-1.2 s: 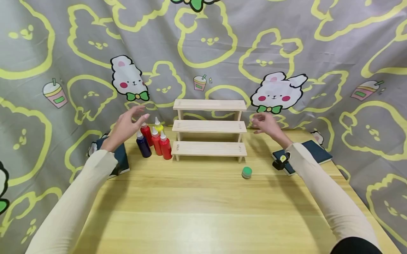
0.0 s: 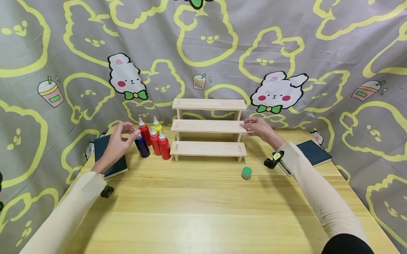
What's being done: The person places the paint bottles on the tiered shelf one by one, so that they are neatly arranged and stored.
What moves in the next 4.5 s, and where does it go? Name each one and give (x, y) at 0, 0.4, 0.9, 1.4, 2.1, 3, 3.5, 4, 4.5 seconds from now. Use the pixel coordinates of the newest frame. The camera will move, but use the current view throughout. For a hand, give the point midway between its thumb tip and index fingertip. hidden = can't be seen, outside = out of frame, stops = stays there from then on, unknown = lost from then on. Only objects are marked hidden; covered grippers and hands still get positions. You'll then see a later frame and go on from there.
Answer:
dark blue paint bottle: (142, 146) (142, 146) (142, 146) (139, 145) (136, 125) (183, 93) (212, 92) (223, 92) (224, 92)
left hand: (135, 129) (137, 137) (140, 142) (137, 140) (134, 120) (184, 86) (213, 84) (225, 84) (224, 86)

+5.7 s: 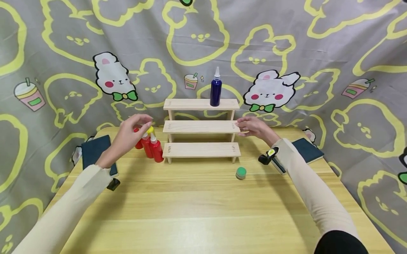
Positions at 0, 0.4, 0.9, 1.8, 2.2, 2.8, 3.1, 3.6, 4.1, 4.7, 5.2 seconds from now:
orange-red paint bottle: (147, 146) (147, 146) (147, 145) (137, 137) (135, 115) (172, 98) (188, 96) (196, 93) stops
left hand: (151, 122) (141, 131) (145, 141) (135, 132) (131, 108) (172, 91) (189, 88) (198, 85) (200, 84) (199, 84) (178, 92)

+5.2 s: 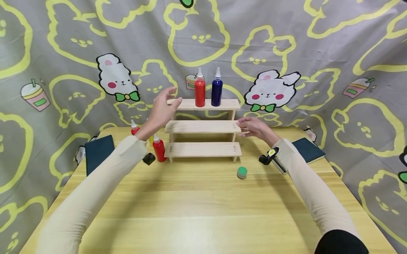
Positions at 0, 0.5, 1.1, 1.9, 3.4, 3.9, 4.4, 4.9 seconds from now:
red paint bottle: (159, 150) (159, 150) (159, 150) (160, 148) (167, 106) (177, 93) (185, 92) (185, 92)
left hand: (179, 92) (161, 116) (152, 137) (156, 145) (166, 98) (177, 84) (185, 83) (185, 83)

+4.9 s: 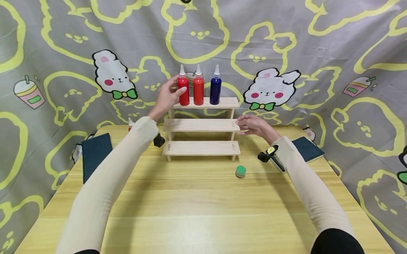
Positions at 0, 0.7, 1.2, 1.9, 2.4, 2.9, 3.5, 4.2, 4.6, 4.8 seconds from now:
red paint bottle: (136, 136) (136, 136) (136, 136) (136, 136) (135, 135) (125, 129) (135, 108) (197, 113) (209, 113) (211, 114)
left hand: (183, 81) (153, 89) (138, 102) (127, 122) (133, 131) (121, 124) (135, 101) (197, 107) (211, 107) (214, 109)

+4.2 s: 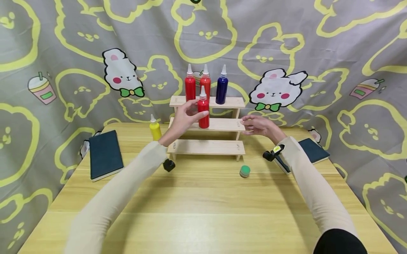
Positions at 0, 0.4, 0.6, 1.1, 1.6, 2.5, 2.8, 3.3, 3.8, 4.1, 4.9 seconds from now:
red paint bottle: (203, 112) (215, 112) stops
yellow paint bottle: (155, 131) (155, 131) (155, 131) (155, 131) (155, 131) (155, 131) (155, 131) (156, 132) (156, 131) (155, 128) (165, 110)
left hand: (203, 106) (217, 106) (220, 109) (221, 109) (204, 107) (151, 111) (152, 119) (154, 124) (153, 125) (152, 120) (163, 101)

